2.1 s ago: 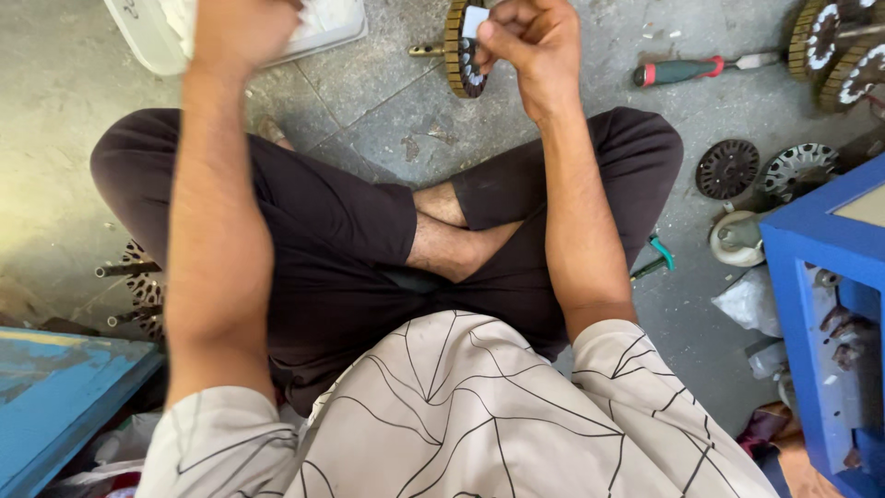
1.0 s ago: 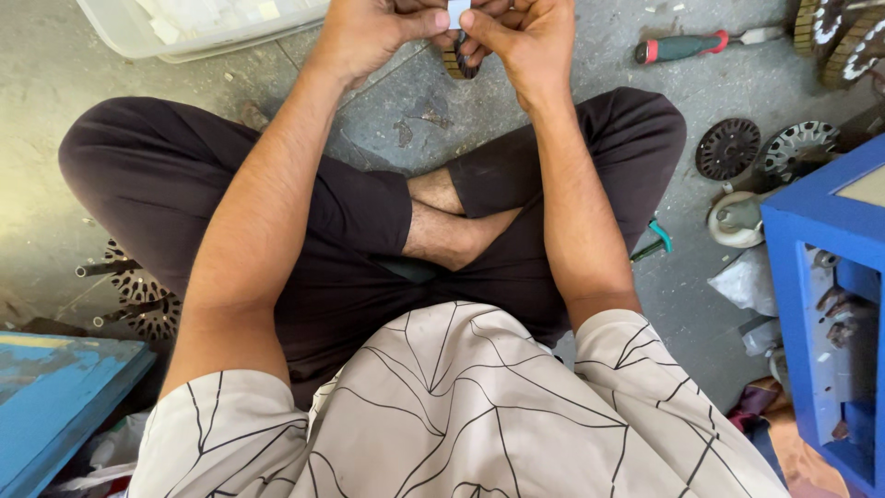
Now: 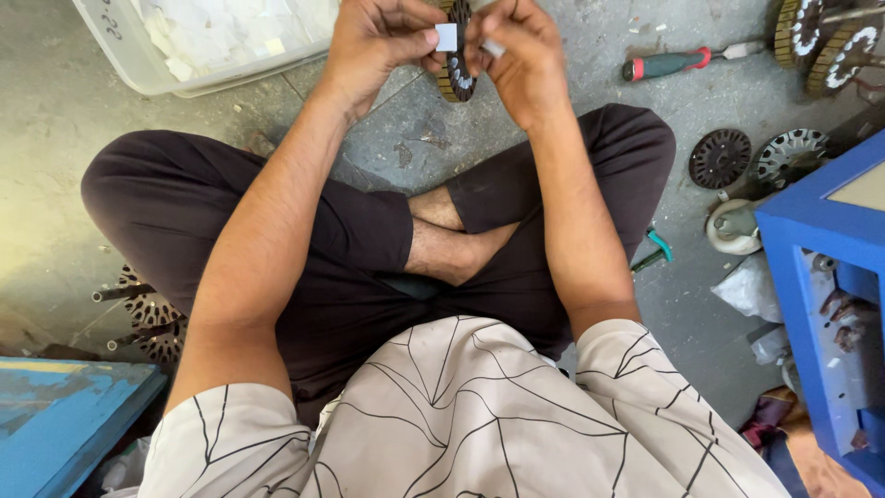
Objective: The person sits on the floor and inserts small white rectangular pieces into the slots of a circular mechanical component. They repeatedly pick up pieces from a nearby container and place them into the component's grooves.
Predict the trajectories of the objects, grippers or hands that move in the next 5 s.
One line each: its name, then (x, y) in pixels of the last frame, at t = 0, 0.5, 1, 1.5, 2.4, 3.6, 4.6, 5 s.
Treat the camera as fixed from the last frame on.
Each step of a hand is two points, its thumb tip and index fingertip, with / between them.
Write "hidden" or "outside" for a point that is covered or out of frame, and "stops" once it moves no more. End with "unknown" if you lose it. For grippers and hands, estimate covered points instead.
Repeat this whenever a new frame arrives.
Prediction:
small white insulation piece: (445, 37) (448, 34) (453, 25) (446, 47) (462, 42) (463, 45) hidden hidden
small white insulation piece: (492, 48) hidden hidden hidden hidden hidden hidden (463, 21)
left hand: (434, 34)/(440, 22) (436, 29)/(447, 32) (445, 30)/(439, 25) (434, 50)/(433, 48) (449, 52)/(447, 30) (444, 44)/(442, 23) (488, 70)/(484, 59) (457, 19)/(456, 12)
right hand: (494, 23)/(494, 21) (461, 30)/(466, 29) (459, 28)/(466, 18) (452, 46)/(461, 44) (474, 43)/(475, 36) (468, 62)/(476, 28) outside (477, 22)/(482, 16)

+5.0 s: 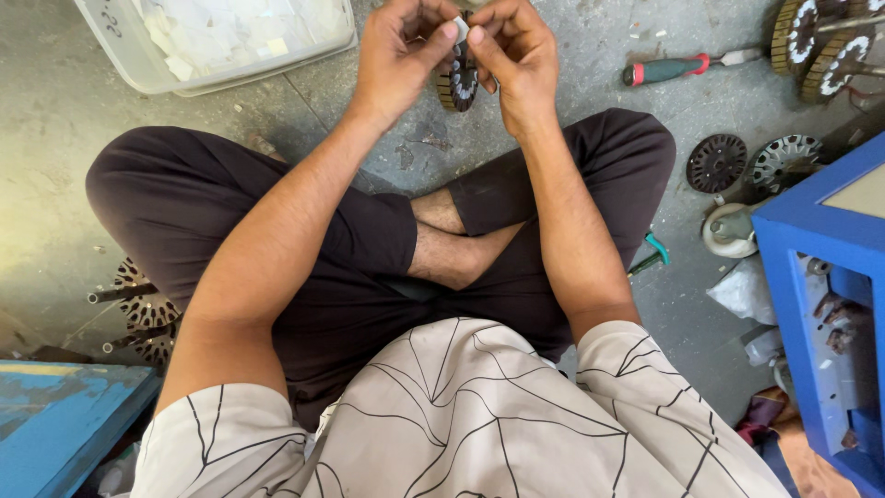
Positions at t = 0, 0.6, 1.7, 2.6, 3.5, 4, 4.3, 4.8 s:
slotted stator with white inserts: (458, 76) (458, 76) (453, 53) (455, 56) (453, 55) (453, 56) (455, 53) (457, 64)
small white insulation piece: (460, 29) (467, 27) (460, 37) (458, 53) hidden hidden hidden hidden
left hand: (454, 27)/(454, 20) (460, 29)/(458, 25) (446, 48)/(444, 36) (432, 54)/(436, 31) unknown
right hand: (474, 30)/(479, 24) (477, 27)/(482, 28) (470, 37)/(470, 29) (461, 50)/(463, 46) (463, 47)/(464, 46) (463, 43)/(464, 40) (468, 31)/(468, 29) (514, 3)/(464, 35)

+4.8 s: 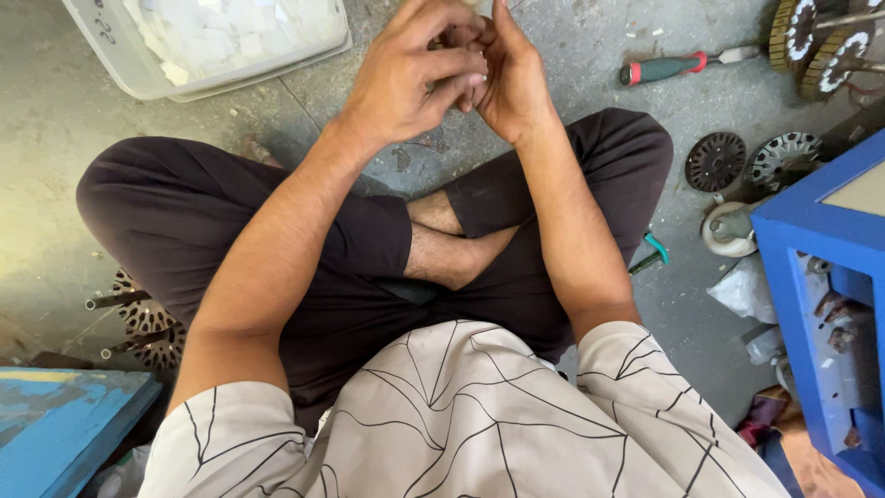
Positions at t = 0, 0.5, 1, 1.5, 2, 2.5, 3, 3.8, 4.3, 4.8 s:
small white insulation piece: hidden (455, 45) (448, 41) (442, 38) (461, 27) (464, 38) (462, 33) (459, 49) (457, 48) hidden
small white insulation piece: hidden (479, 60) (470, 67) (399, 118) stops
left hand: (471, 78)/(480, 65) (455, 28)/(459, 18) (466, 44)/(463, 42) (435, 12)/(432, 41) (453, 29)/(455, 26) (459, 33)/(456, 35) (448, 51)/(445, 37) (438, 46)/(434, 33) (434, 48)/(434, 30) (430, 52)/(430, 35)
right hand: (508, 4)/(459, 36) (477, 26)/(465, 22) (496, 7)/(452, 32) (447, 52)/(456, 27) (468, 26)/(477, 25) (473, 33)/(479, 35) (465, 41)/(465, 24) (469, 49)/(464, 40) (468, 45)/(471, 34) (461, 45)/(461, 36)

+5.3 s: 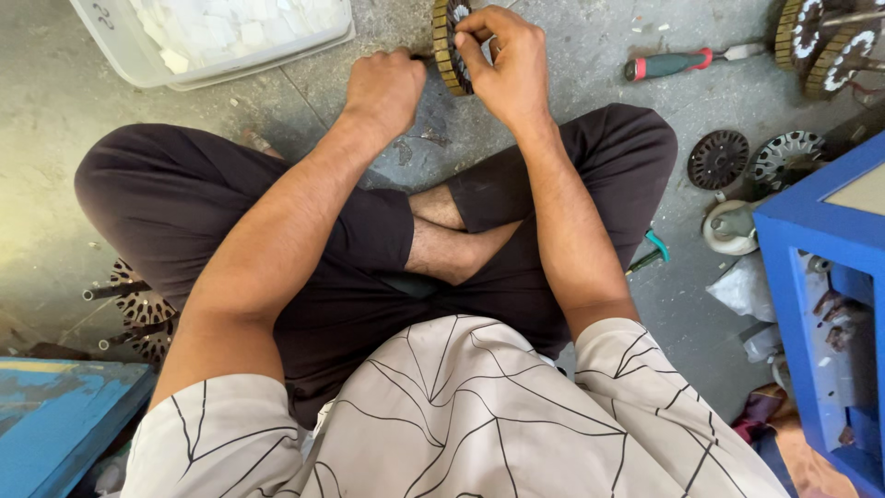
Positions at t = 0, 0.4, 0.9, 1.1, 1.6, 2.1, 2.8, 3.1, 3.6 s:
slotted stator with white inserts: (452, 46) (456, 46) (459, 67) (459, 67) (459, 67) (459, 53) stops
small white insulation piece: (420, 81) (437, 53) (457, 20) (456, 21) (453, 42) (476, 23) (465, 35) (461, 40) hidden
left hand: (399, 104)/(405, 81) (409, 97)/(403, 77) (446, 21)/(443, 12) (450, 26)/(446, 20) (446, 39)/(442, 43) (442, 28)/(434, 14) (442, 36)/(436, 13) (436, 36)/(434, 13) (429, 52)/(432, 16)
right hand: (462, 33)/(463, 28) (468, 27)/(470, 20) (459, 30)/(464, 19) (467, 22)/(471, 14) (459, 38)/(468, 39) (482, 27)/(482, 10) (469, 46)/(471, 24) (472, 42)/(473, 33) (465, 44)/(467, 36)

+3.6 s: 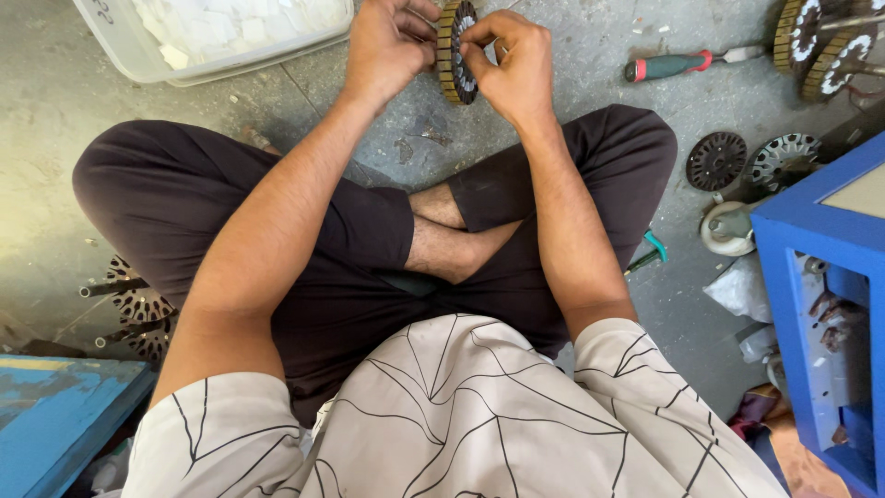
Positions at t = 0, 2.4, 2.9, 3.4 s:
slotted stator with white inserts: (456, 51) outside stops
bare dark slotted stator: (131, 288) (124, 243) (75, 220) outside
small white insulation piece: hidden (388, 86) (407, 75) hidden
left hand: (430, 51)/(433, 15) (54, 219)/(30, 228) unknown
right hand: (466, 43)/(469, 36) (380, 92)/(367, 78) (393, 85)/(380, 62) (399, 63)/(403, 81)

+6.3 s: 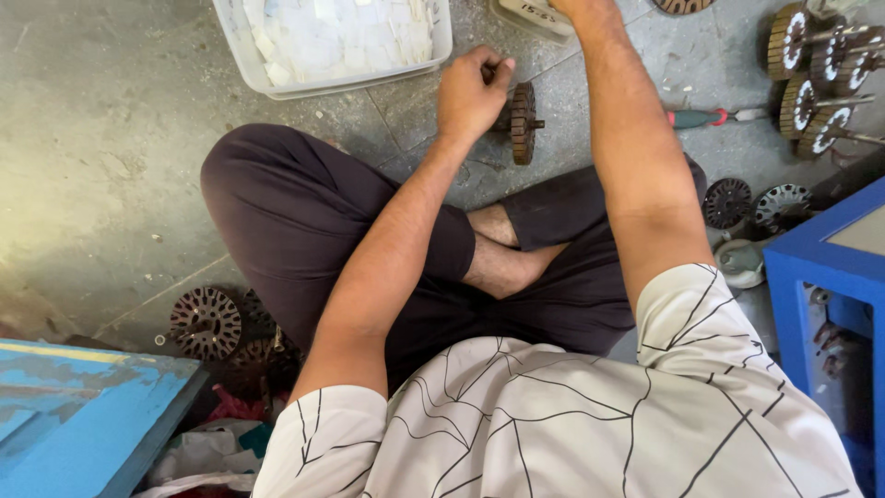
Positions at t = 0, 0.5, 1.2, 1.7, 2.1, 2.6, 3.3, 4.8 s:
bare dark slotted stator: (521, 123) (501, 133) (501, 133) (501, 133) (501, 133) (501, 133) (501, 133) (496, 110)
small white insulation piece: hidden hidden (524, 79) (521, 86) (513, 72) (506, 61) (507, 59) hidden
left hand: (511, 60)/(502, 71) (520, 60)/(513, 56) (518, 85)/(514, 80) (517, 88)/(512, 87) (527, 89)/(500, 76) (515, 68)/(514, 42) (511, 66)/(509, 36) (510, 59)/(490, 61)

